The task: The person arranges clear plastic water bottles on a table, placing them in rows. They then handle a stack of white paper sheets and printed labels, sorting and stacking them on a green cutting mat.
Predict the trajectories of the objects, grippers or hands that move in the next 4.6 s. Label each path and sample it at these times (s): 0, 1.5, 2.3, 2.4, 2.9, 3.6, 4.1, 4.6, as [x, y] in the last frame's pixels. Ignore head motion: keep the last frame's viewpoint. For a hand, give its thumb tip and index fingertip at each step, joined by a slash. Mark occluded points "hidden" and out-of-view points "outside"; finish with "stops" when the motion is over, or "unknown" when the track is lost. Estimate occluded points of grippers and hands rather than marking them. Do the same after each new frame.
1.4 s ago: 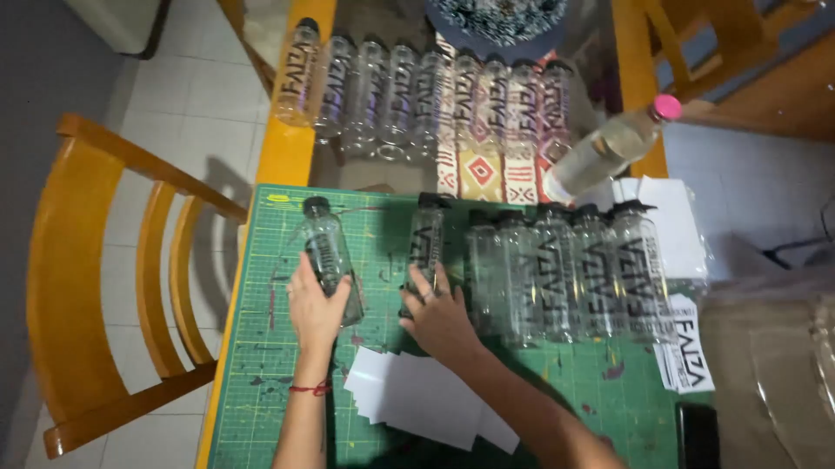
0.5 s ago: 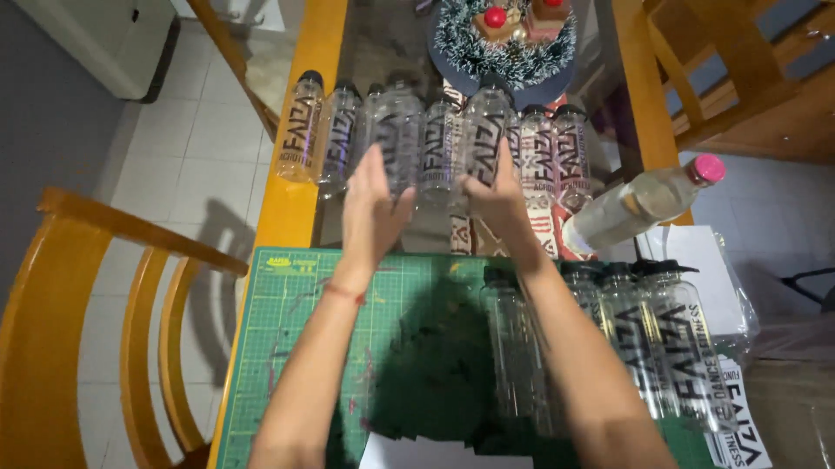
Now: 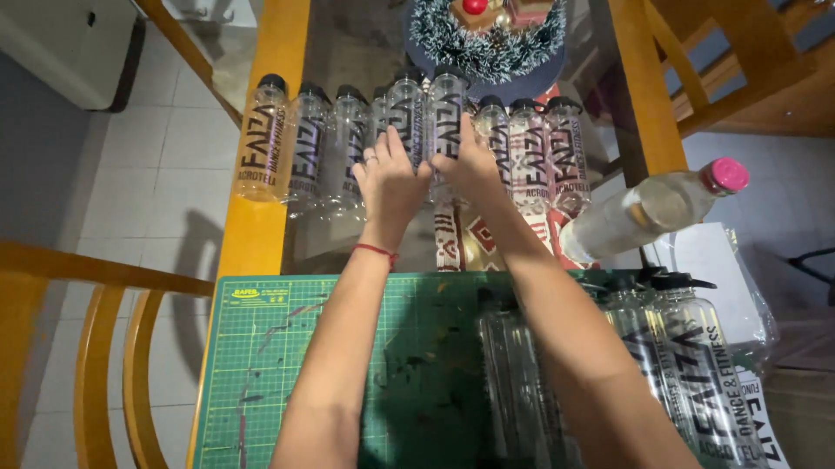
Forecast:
clear FAIZA bottle with black cap: [404, 128] [397, 145] stops
clear FAIZA bottle with black cap: [447, 125] [441, 144] stops
clear FAIZA bottle with black cap: [540, 390] [540, 390] [540, 390] [543, 392] [534, 382] [429, 311] [323, 133] [353, 134]
clear FAIZA bottle with black cap: [588, 380] [588, 380] [588, 380] [591, 380] [591, 374] [519, 306] [510, 143] [490, 139]
left hand: [427, 169]/[391, 127] [262, 189]/[220, 178] [553, 425]/[500, 372] [570, 424]/[504, 370] [565, 424]/[507, 367] [437, 341]/[412, 303] [350, 143]/[312, 142] [369, 136]/[329, 131]
right hand: [430, 164]/[463, 116] [613, 319]/[616, 246] [604, 453]/[625, 415] [590, 429]/[626, 399] [590, 424]/[627, 383] [515, 367]/[544, 312] [500, 162]/[504, 155] [469, 160]/[502, 135]

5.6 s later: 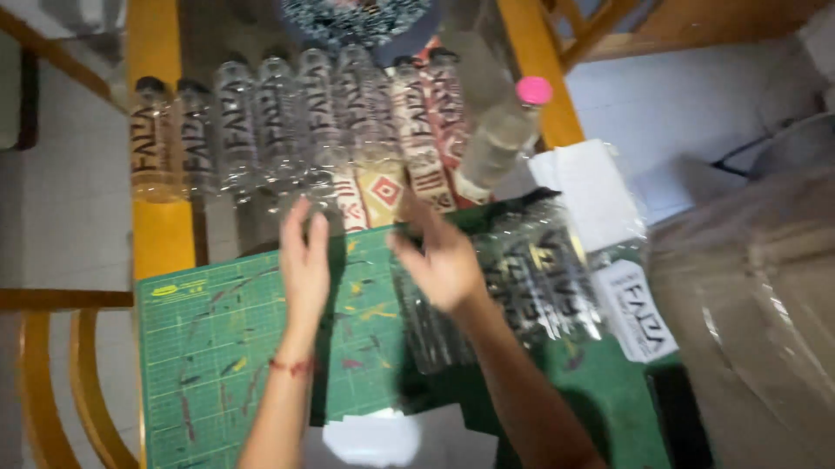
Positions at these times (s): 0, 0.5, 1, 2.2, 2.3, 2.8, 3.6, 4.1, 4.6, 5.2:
clear FAIZA bottle with black cap: [519, 276] [519, 276] [484, 337] [152, 195] [136, 152] [182, 117] [194, 119] stops
clear FAIZA bottle with black cap: [565, 270] [565, 270] [565, 270] [426, 129] [422, 98] [412, 80] [400, 88] [401, 96] stops
clear FAIZA bottle with black cap: hidden hidden [523, 267] [523, 267] [523, 267] [523, 267] [523, 267] [523, 267] [523, 267] [489, 303]
left hand: [318, 219]/[304, 202] [510, 339]/[502, 316] [497, 360]/[482, 328] [175, 214]/[127, 204] [160, 176]/[112, 174] [189, 122]/[151, 126] [198, 115]/[169, 119] [161, 136]/[135, 127] [410, 325]/[397, 301] [516, 361]/[484, 330]
right hand: [382, 236]/[394, 198] [554, 301]/[603, 262] [533, 361]/[538, 330] [435, 159]/[429, 158] [414, 119]/[424, 112] [405, 88]/[433, 87] [385, 108]/[415, 101] [388, 117]/[403, 92] [567, 268]/[575, 248] [504, 379]/[529, 331]

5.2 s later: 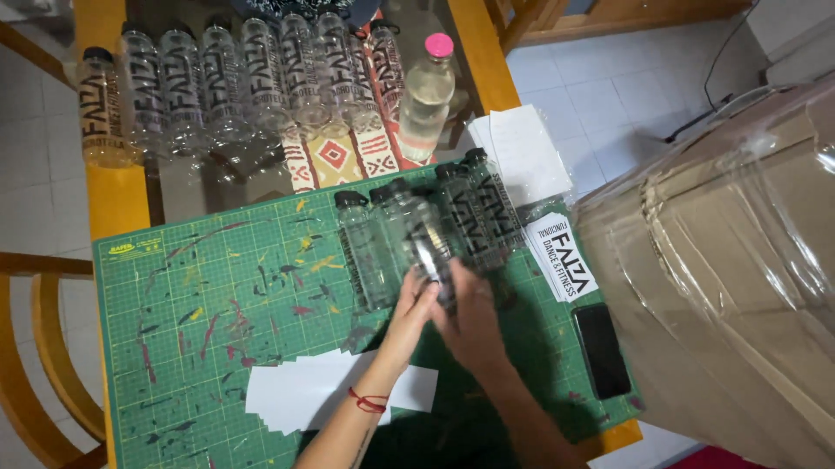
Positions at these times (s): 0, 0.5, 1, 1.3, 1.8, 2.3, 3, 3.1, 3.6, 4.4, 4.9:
clear FAIZA bottle with black cap: [423, 245] [350, 274] [229, 290] [161, 260] [73, 91] [96, 91] stops
clear FAIZA bottle with black cap: [494, 202] [494, 204] [515, 190] [424, 118] [352, 9] [383, 38] [380, 49] [372, 48] [376, 57] stops
clear FAIZA bottle with black cap: [364, 250] [364, 250] [364, 250] [364, 250] [364, 250] [364, 250] [364, 250] [364, 250] [364, 250] [362, 249] [307, 266]
left hand: [434, 283]/[416, 266] [348, 307]/[335, 280] [237, 327]/[231, 298] [167, 296]/[160, 273] [70, 108]/[37, 116] [97, 91]/[82, 105] [45, 69]/[70, 97] [49, 73]/[72, 100] [127, 194]/[108, 185] [379, 274]/[346, 261] [329, 295]/[288, 279]
right hand: [433, 307]/[452, 263] [495, 232]/[522, 213] [513, 244]/[545, 209] [434, 203]/[447, 154] [350, 59]/[381, 40] [390, 66]/[415, 45] [373, 68]/[408, 54] [368, 68]/[400, 44] [386, 179]/[378, 167] [411, 294]/[424, 265] [379, 292]/[409, 255]

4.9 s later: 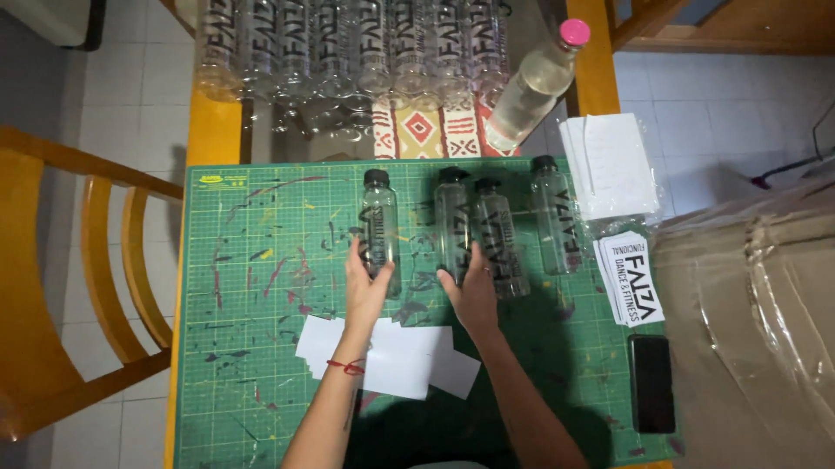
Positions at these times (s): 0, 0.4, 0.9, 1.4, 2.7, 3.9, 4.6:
clear FAIZA bottle with black cap: [380, 232] [338, 214] outside outside [221, 7] stops
clear FAIZA bottle with black cap: [454, 229] [430, 219] [287, 7] outside [266, 5] stops
clear FAIZA bottle with black cap: [498, 238] [498, 238] [498, 238] [498, 238] [498, 238] [458, 248] outside
clear FAIZA bottle with black cap: [556, 215] [556, 215] [556, 215] [556, 215] [556, 215] [497, 235] outside
left hand: [396, 265]/[358, 240] [355, 252]/[319, 231] [216, 39]/[165, 14] [233, 5]/outside [160, 39]/[162, 54] [466, 267]/[434, 235] [332, 5]/outside
right hand: [440, 273]/[477, 243] [420, 269]/[458, 232] [287, 64]/[323, 19] [261, 19]/outside [358, 224]/[359, 189] [493, 274]/[512, 250] [348, 16]/[391, 5]

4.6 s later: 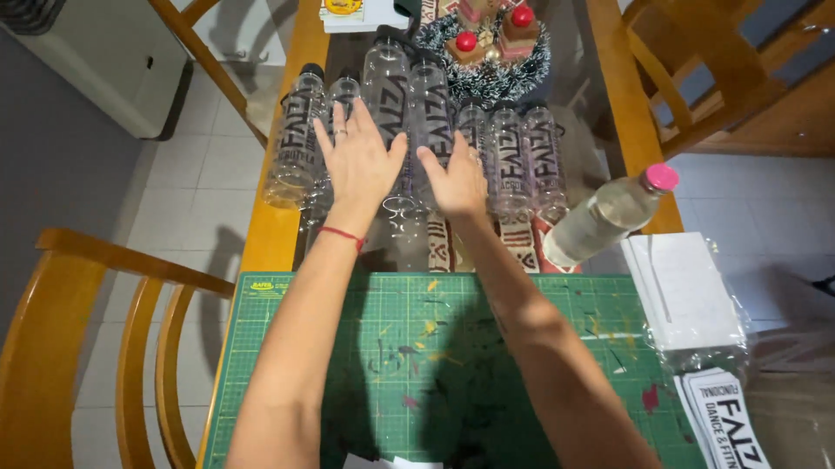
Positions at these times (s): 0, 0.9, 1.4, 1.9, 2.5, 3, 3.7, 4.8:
clear FAIZA bottle with black cap: [388, 102] [386, 130] [381, 140] stops
clear FAIZA bottle with black cap: [432, 120] [425, 129] [421, 141] stops
left hand: [404, 137]/[357, 101] [403, 137]/[363, 112] [404, 127]/[367, 104] [237, 145]/[251, 156] [274, 160]/[272, 155] [258, 164]/[263, 170] [270, 316]/[264, 293] outside
right hand: [420, 148]/[458, 135] [410, 150]/[448, 138] [412, 148]/[445, 141] [544, 140]/[570, 142] [534, 149]/[568, 151] [519, 145]/[557, 120] [538, 430]/[530, 403] [705, 443]/[708, 412]

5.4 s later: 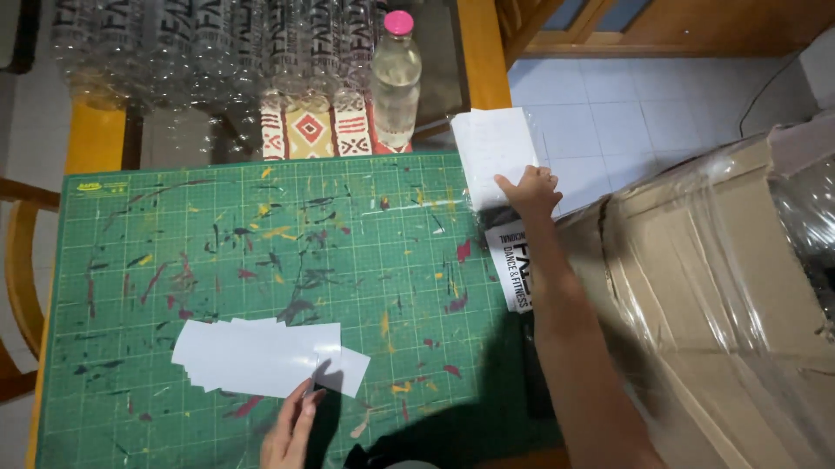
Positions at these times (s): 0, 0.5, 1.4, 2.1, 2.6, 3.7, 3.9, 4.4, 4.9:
small white paper sheet: [501, 154] [499, 139] [431, 164] stops
stack of white sheets in clear plastic wrap: [497, 162] [497, 162] [502, 158] [551, 120] [333, 299] outside outside [22, 63] [33, 60]
left hand: [307, 404]/[308, 378] [328, 389]/[328, 367] [300, 403]/[305, 382] [315, 417]/[318, 386] [310, 381]/[293, 339] outside outside outside outside
right hand: [498, 175]/[528, 177] [518, 166]/[517, 171] [523, 173]/[533, 186] [581, 153]/[613, 158] [412, 347]/[399, 316] [304, 215]/[306, 202] [333, 219]/[334, 206] [260, 50]/[280, 32] [302, 13]/[360, 1]

